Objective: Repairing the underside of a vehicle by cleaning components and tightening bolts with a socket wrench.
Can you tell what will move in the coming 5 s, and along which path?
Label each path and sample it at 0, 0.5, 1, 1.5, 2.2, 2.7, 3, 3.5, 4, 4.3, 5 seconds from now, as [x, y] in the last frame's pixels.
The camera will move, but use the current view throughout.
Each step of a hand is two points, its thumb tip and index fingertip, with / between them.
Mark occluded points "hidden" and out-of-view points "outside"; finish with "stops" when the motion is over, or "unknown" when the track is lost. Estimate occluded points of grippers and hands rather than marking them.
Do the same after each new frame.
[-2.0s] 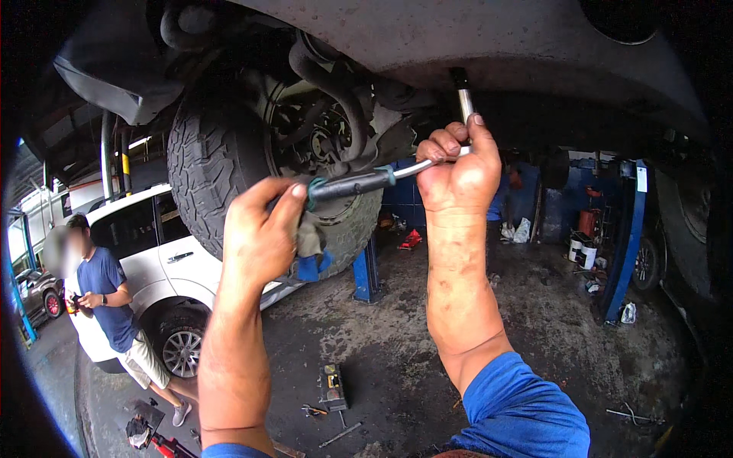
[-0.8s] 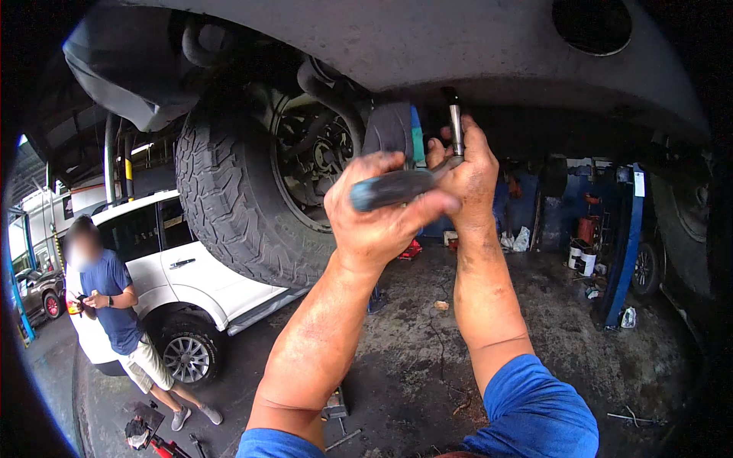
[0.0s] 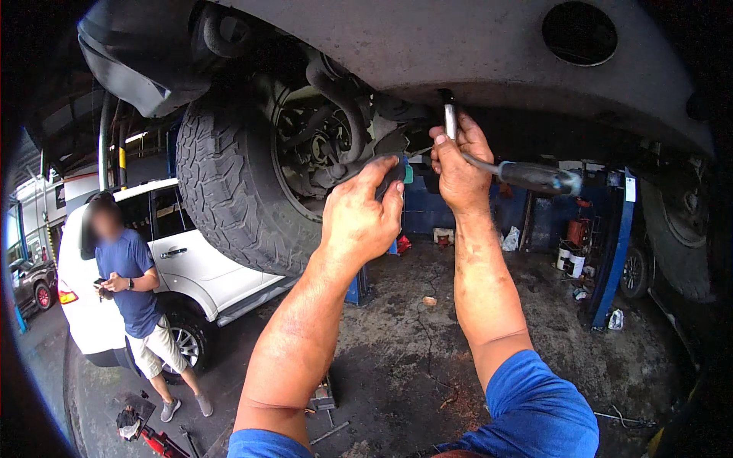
ratchet socket wrench with black and teal handle: [504, 172] [513, 157] [492, 172] [501, 170] [492, 182] [515, 176] [521, 168] [389, 159] [378, 164] [376, 190] [423, 390]
grey, blue and green cloth rag: [392, 174] [381, 145] [386, 165] hidden hidden [439, 131] [422, 165] [433, 204] [412, 202] [404, 229] [418, 424]
left hand: [397, 184]/[394, 161] [381, 151]/[373, 130] [384, 178]/[380, 149] [421, 133]/[422, 111] [426, 133]/[422, 120] [435, 132]/[432, 113] [430, 141]/[422, 121] [424, 151]/[425, 152] [396, 155]/[400, 155] [387, 184]/[393, 182] [425, 388]/[433, 394]
right hand: [442, 135]/[446, 116] [464, 132]/[457, 121] [439, 135]/[453, 116] [438, 135]/[436, 121] [435, 143]/[435, 126] [455, 139]/[452, 123] [451, 138]/[451, 125] [431, 159]/[458, 118] [424, 166]/[445, 122] [413, 199]/[437, 151] [440, 402]/[447, 400]

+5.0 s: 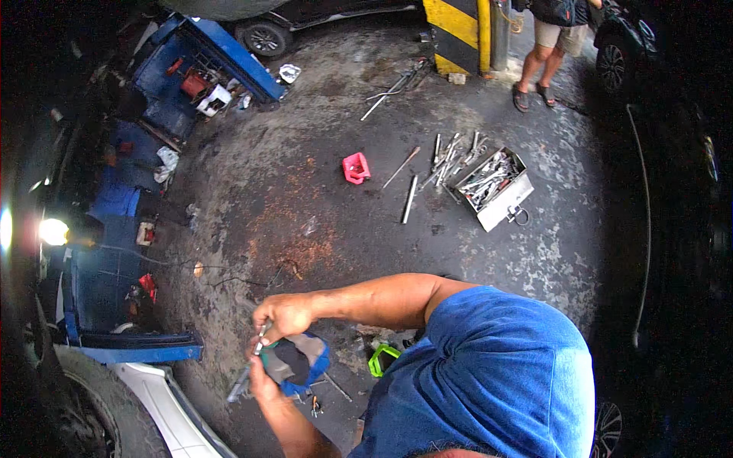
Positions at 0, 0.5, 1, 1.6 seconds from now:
ratchet socket wrench with black and teal handle: [252, 361] [367, 283] [438, 234] [428, 220]
grey, blue and green cloth rag: [294, 362] [408, 299] [471, 255] [465, 235]
left hand: [250, 358]/[259, 343] [377, 275]/[384, 273] [451, 233]/[452, 236] [445, 208]/[440, 217]
right hand: [265, 346]/[264, 334] [398, 287]/[391, 282] [467, 239]/[448, 221] [448, 227]/[434, 223]

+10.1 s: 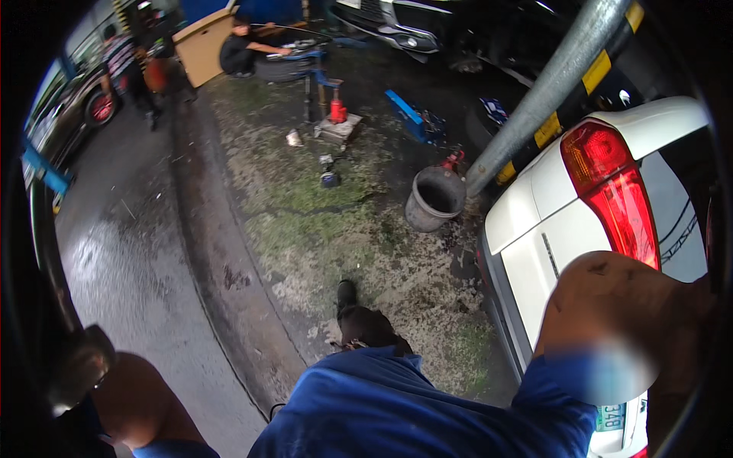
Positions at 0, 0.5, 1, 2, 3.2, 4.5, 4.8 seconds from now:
ratchet socket wrench with black and teal handle: hidden [147, 184] [171, 134] [151, 106] [151, 73] [144, 76] [143, 76]
grey, blue and green cloth rag: hidden [165, 196] [174, 145] [152, 110] [152, 74] [146, 74] [145, 78]

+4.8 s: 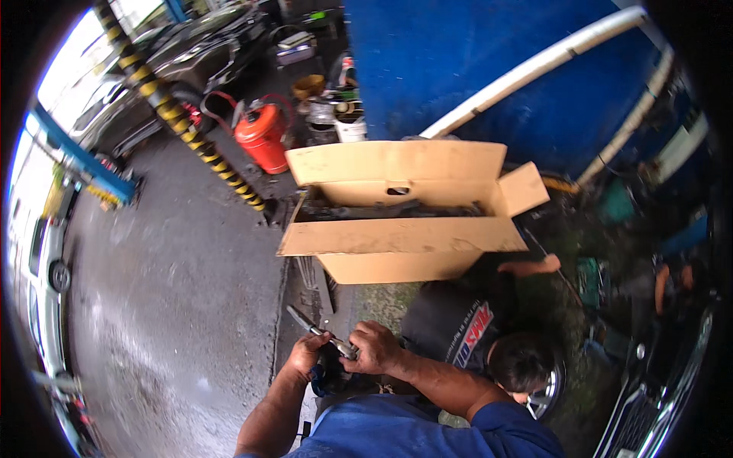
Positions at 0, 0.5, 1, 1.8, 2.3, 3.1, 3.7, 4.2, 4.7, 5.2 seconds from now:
ratchet socket wrench with black and teal handle: [322, 333] [260, 343] [223, 328] [161, 249] [148, 242] [122, 197] [105, 188] [104, 187] [105, 180] [111, 172]
grey, blue and green cloth rag: [326, 371] [283, 379] [237, 357] [162, 265] [150, 255] [131, 205] [112, 184] [106, 182] [104, 179] [109, 173]
left hand: [327, 336]/[333, 339] [270, 340]/[279, 343] [232, 328]/[237, 331] [166, 249]/[168, 251] [152, 238]/[155, 239] [129, 199]/[131, 198] [105, 186]/[109, 183] [104, 184]/[108, 181] [104, 177]/[109, 173] [111, 168]/[115, 166]
right hand: [345, 360]/[359, 347] [282, 363]/[282, 345] [251, 339]/[253, 331] [176, 253]/[177, 250] [158, 233]/[161, 235] [120, 191]/[119, 191] [116, 178]/[117, 179] [107, 178]/[105, 179] [106, 173]/[104, 174] [113, 163]/[112, 164]

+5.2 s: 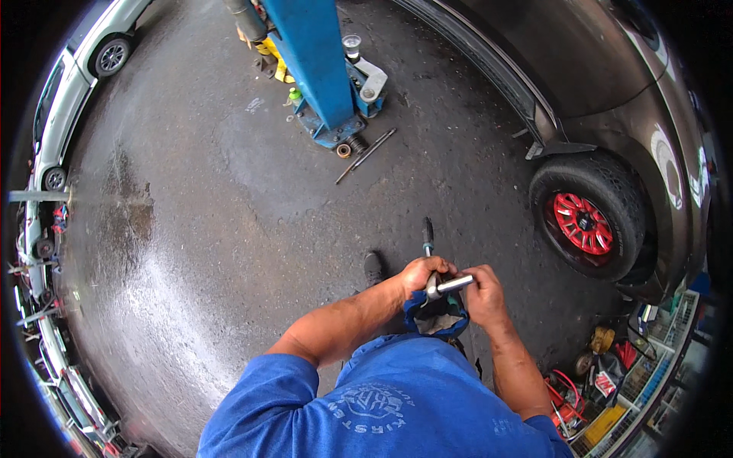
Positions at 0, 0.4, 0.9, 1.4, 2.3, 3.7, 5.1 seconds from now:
ratchet socket wrench with black and teal handle: [431, 261] [491, 279] [564, 327] [597, 340] [657, 334] [693, 285] [690, 236]
grey, blue and green cloth rag: [436, 313] [486, 329] [555, 357] [586, 362] [646, 347] [689, 299] [690, 245]
left hand: [446, 267]/[459, 266] [509, 287]/[508, 300] [572, 332]/[567, 341] [596, 348]/[591, 355] [654, 341]/[650, 343] [692, 291]/[690, 291] [690, 243]/[689, 243]
right hand: [473, 281]/[467, 276] [516, 324]/[515, 321] [555, 365]/[561, 357] [591, 363]/[591, 362] [637, 366]/[632, 367] [655, 286]/[652, 288] [670, 267]/[669, 266]

